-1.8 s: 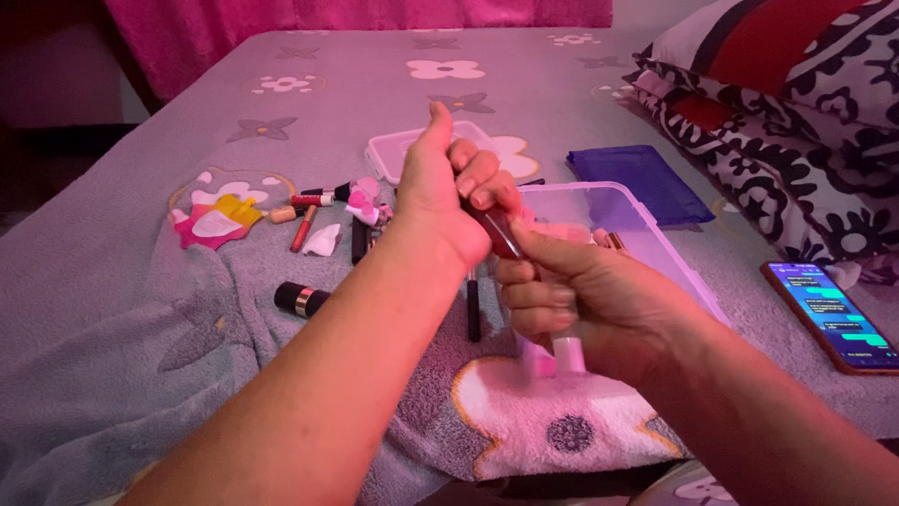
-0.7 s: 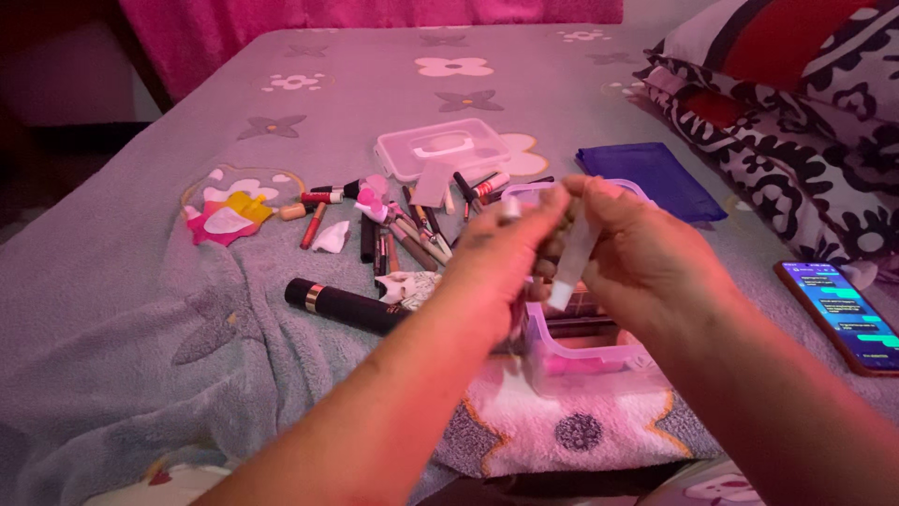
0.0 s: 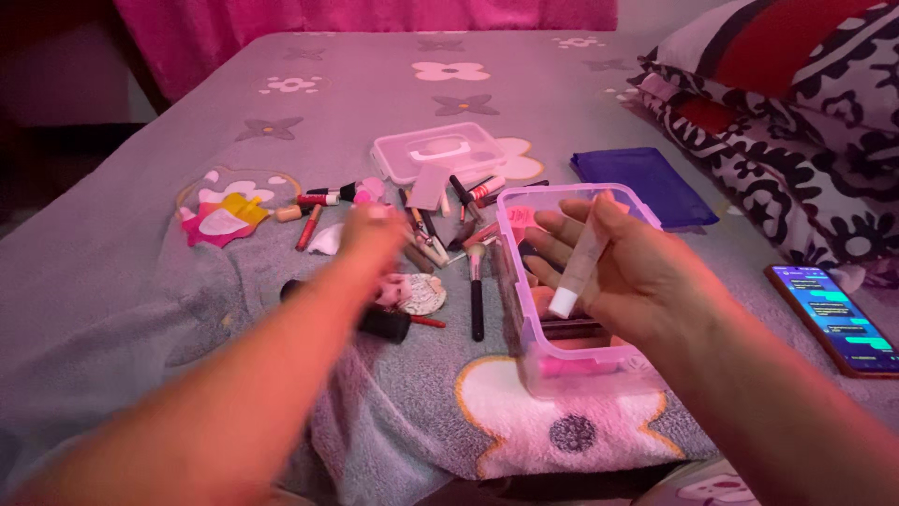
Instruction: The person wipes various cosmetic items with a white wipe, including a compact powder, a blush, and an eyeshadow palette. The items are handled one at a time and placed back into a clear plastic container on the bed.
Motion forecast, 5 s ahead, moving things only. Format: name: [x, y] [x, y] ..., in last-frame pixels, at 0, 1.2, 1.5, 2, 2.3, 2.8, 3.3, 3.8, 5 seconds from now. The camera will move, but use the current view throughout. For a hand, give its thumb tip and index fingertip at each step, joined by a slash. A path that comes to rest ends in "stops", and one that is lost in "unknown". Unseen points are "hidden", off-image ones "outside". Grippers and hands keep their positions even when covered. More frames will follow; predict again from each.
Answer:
dark red lip gloss tube: hidden [400, 291] [424, 292] hidden hidden hidden hidden hidden hidden
clear tube with white cap: [580, 261] [473, 320] stops
white cotton wipe: [326, 240] [433, 233] [477, 212] [635, 191] [649, 199] [661, 201] [663, 193] [579, 182] [560, 180]
round black and gold compact: hidden [566, 255] [566, 255] [566, 255] [566, 255] [570, 254] [600, 208] [576, 188] [573, 205]
left hand: [402, 219]/[400, 235] [422, 241]/[429, 225] [444, 239]/[449, 228] [480, 227]/[459, 198] [602, 292]/[552, 217] [595, 296]/[551, 268] [599, 201]/[579, 207] [553, 215]/[564, 204] [559, 233]/[564, 215]
right hand: [608, 193]/[567, 209] [452, 249]/[442, 258] [480, 207]/[472, 209] [632, 191]/[627, 196] [644, 200]/[645, 203] [651, 205]/[652, 207] [654, 192]/[656, 192] [586, 214]/[565, 186] [582, 204]/[546, 173]

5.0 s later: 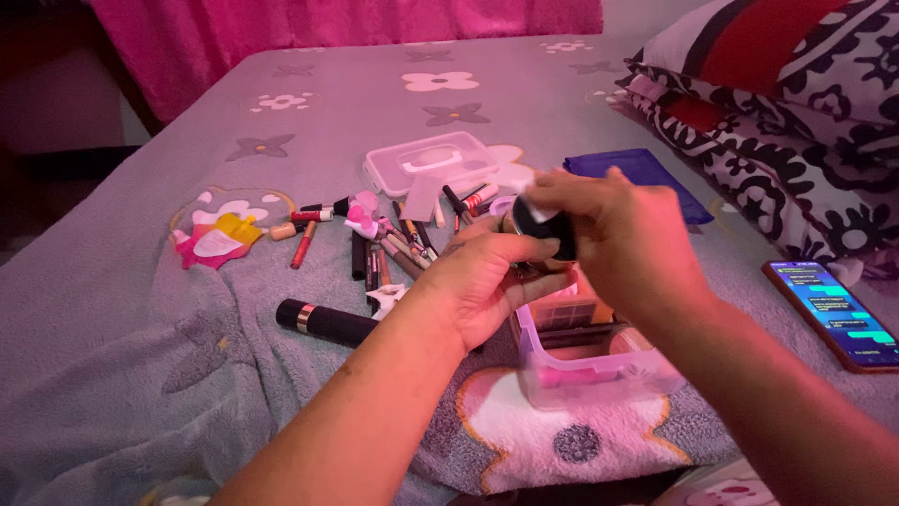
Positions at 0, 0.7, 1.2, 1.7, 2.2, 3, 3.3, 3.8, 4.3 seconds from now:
white cotton wipe: [535, 201] [531, 197] [542, 197] [546, 197] [555, 202] [527, 221] [554, 195] [570, 201] [560, 184]
round black and gold compact: [542, 229] [528, 225] [541, 227] [544, 227] [538, 221] [515, 211] [540, 221] [528, 210] [560, 228]
left hand: [550, 244]/[554, 226] [541, 238]/[547, 224] [547, 240]/[552, 227] [546, 240]/[553, 227] [534, 225]/[540, 211] [507, 194]/[521, 203] [522, 201]/[539, 210] [512, 190]/[539, 198] [538, 209]/[558, 214]
right hand: [571, 214]/[534, 185] [568, 204]/[534, 185] [579, 208]/[545, 188] [584, 211]/[549, 187] [592, 221]/[553, 195] [572, 242]/[529, 215] [590, 212]/[555, 187] [614, 219]/[572, 192] [595, 200]/[564, 169]

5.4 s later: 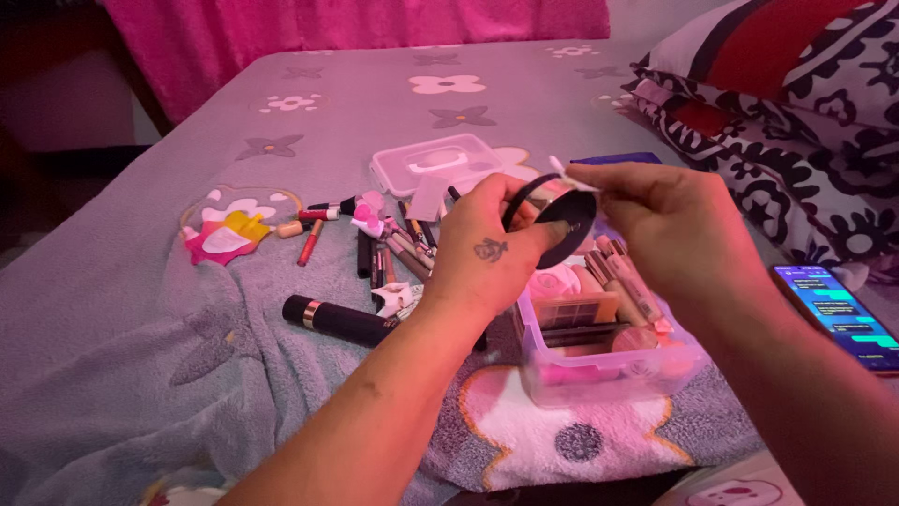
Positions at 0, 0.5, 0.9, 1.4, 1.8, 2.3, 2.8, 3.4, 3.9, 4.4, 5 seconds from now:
white cotton wipe: [567, 174] [565, 238] [618, 191] [600, 199] [539, 229] [557, 227] [573, 224] [636, 202] [687, 187] [693, 198] [690, 206]
round black and gold compact: [551, 221] [560, 176] [566, 189] [556, 178] [498, 157] [439, 302] [399, 304] [396, 355] hidden hidden hidden
black cylinder with gold band: [341, 322] [341, 322] [341, 322] [341, 322] [341, 322] [341, 322] [296, 305] [292, 286] stops
left hand: [562, 227]/[541, 204] [570, 200]/[544, 174] [568, 222]/[544, 183] [560, 208]/[528, 180] [496, 179]/[468, 171] [422, 286]/[442, 293] [384, 287]/[400, 297] [390, 334]/[393, 343] [531, 248]/[530, 234] [537, 309]/[537, 283] [538, 324]/[532, 298]
right hand: [605, 203]/[576, 179] [583, 229]/[563, 214] [620, 191]/[596, 166] [604, 200]/[584, 175] [571, 244]/[568, 232] [585, 239]/[583, 227] [598, 236]/[585, 223] [662, 220]/[647, 201] [715, 208]/[708, 188] [720, 217]/[704, 197] [714, 222]/[701, 202]

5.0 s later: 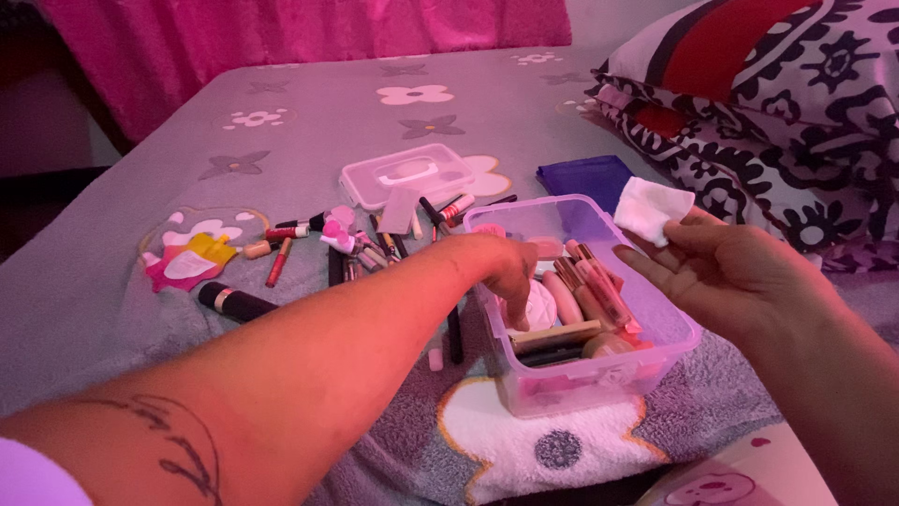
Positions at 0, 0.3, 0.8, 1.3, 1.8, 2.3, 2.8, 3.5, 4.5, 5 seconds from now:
white cotton wipe: [652, 209] [635, 215] [525, 210] [538, 190] [576, 214] [539, 187] [533, 187] [553, 162] [536, 171] [537, 202]
round pink and gold compact: [534, 305] [547, 278] [514, 233] [526, 225] [532, 223] [522, 231] [517, 229] [523, 217] [522, 224] [519, 249]
left hand: [513, 331]/[507, 305] [551, 282]/[540, 266] [539, 238]/[510, 224] [550, 230]/[524, 211] [570, 221]/[531, 225] [557, 231]/[525, 226] [555, 227]/[519, 231] [550, 233]/[512, 212] [565, 234]/[528, 213] [549, 255]/[512, 256]
right hand: [674, 225]/[662, 205] [662, 226]/[645, 208] [579, 235]/[553, 197] [587, 227]/[561, 196] [578, 217]/[557, 196] [571, 211]/[549, 187] [572, 225]/[546, 188] [596, 198]/[574, 163] [561, 184]/[560, 160] [563, 216]/[555, 191]

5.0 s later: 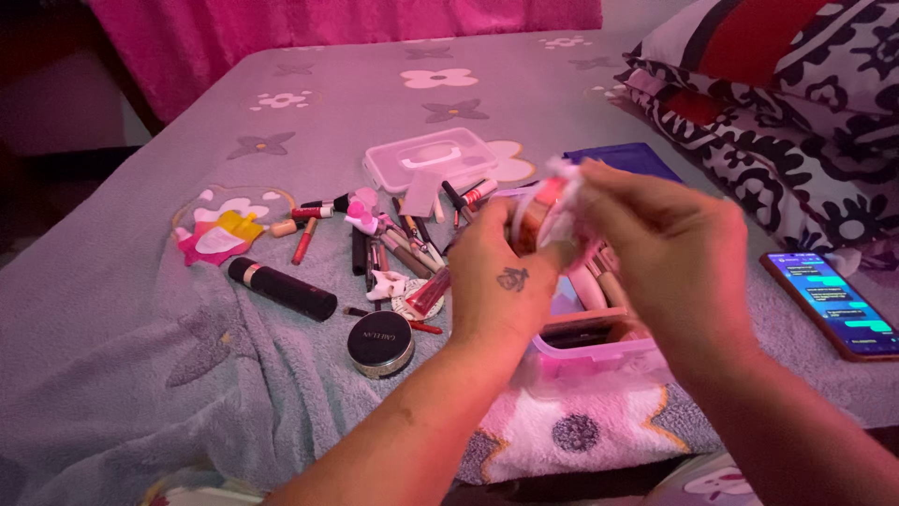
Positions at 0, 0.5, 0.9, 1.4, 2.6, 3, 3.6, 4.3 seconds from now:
white cotton wipe: [566, 183] [564, 187] [554, 189] [553, 172] [504, 229] [487, 246] [510, 219] [515, 203]
round pink and gold compact: [552, 225] [544, 229] [532, 225] [532, 223] [495, 253] [500, 243] [512, 240] [520, 241]
left hand: [576, 238]/[538, 238] [560, 236]/[531, 229] [538, 230]/[527, 215] [532, 222]/[533, 212] [464, 197]/[510, 218] [465, 193]/[499, 219] [479, 190]/[521, 217] [480, 184]/[520, 220]
right hand: [593, 198]/[585, 172] [580, 195]/[565, 193] [561, 198]/[551, 182] [559, 188]/[559, 173] [513, 279]/[502, 252] [514, 253]/[503, 230] [520, 220]/[528, 209] [527, 214]/[530, 204]

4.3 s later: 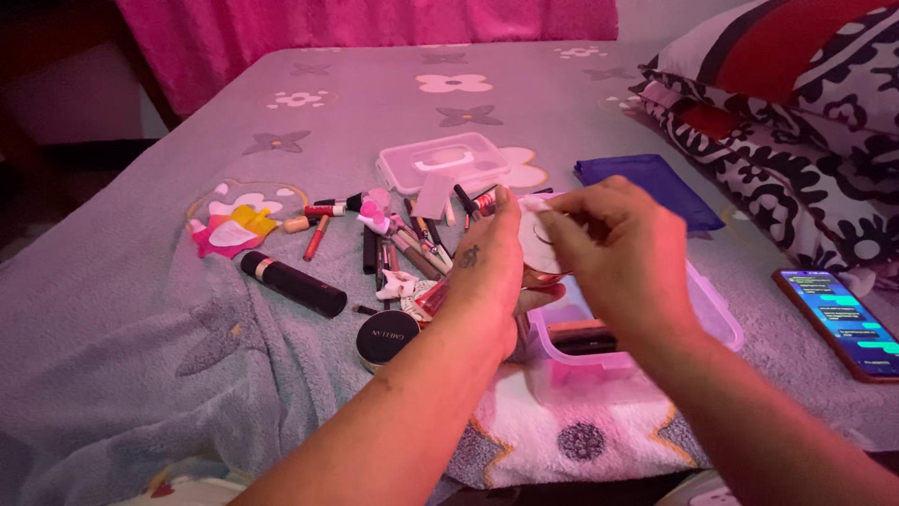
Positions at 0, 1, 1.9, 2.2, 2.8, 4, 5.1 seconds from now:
white cotton wipe: [535, 207] [532, 200] [523, 229] [522, 246] [528, 236] [515, 272] [650, 212]
round pink and gold compact: [538, 245] [532, 237] [529, 243] [527, 229] [535, 239] [514, 240] [397, 327]
left hand: [501, 187]/[538, 224] [497, 185]/[538, 224] [497, 180]/[534, 208] [485, 181]/[522, 227] [502, 184]/[532, 216] [471, 195]/[513, 219] [391, 308]/[384, 323]
right hand: [547, 218]/[550, 208] [545, 213]/[549, 198] [535, 221]/[528, 202] [550, 261]/[542, 238] [535, 223]/[532, 205] [535, 283]/[527, 263] [661, 214]/[662, 213]

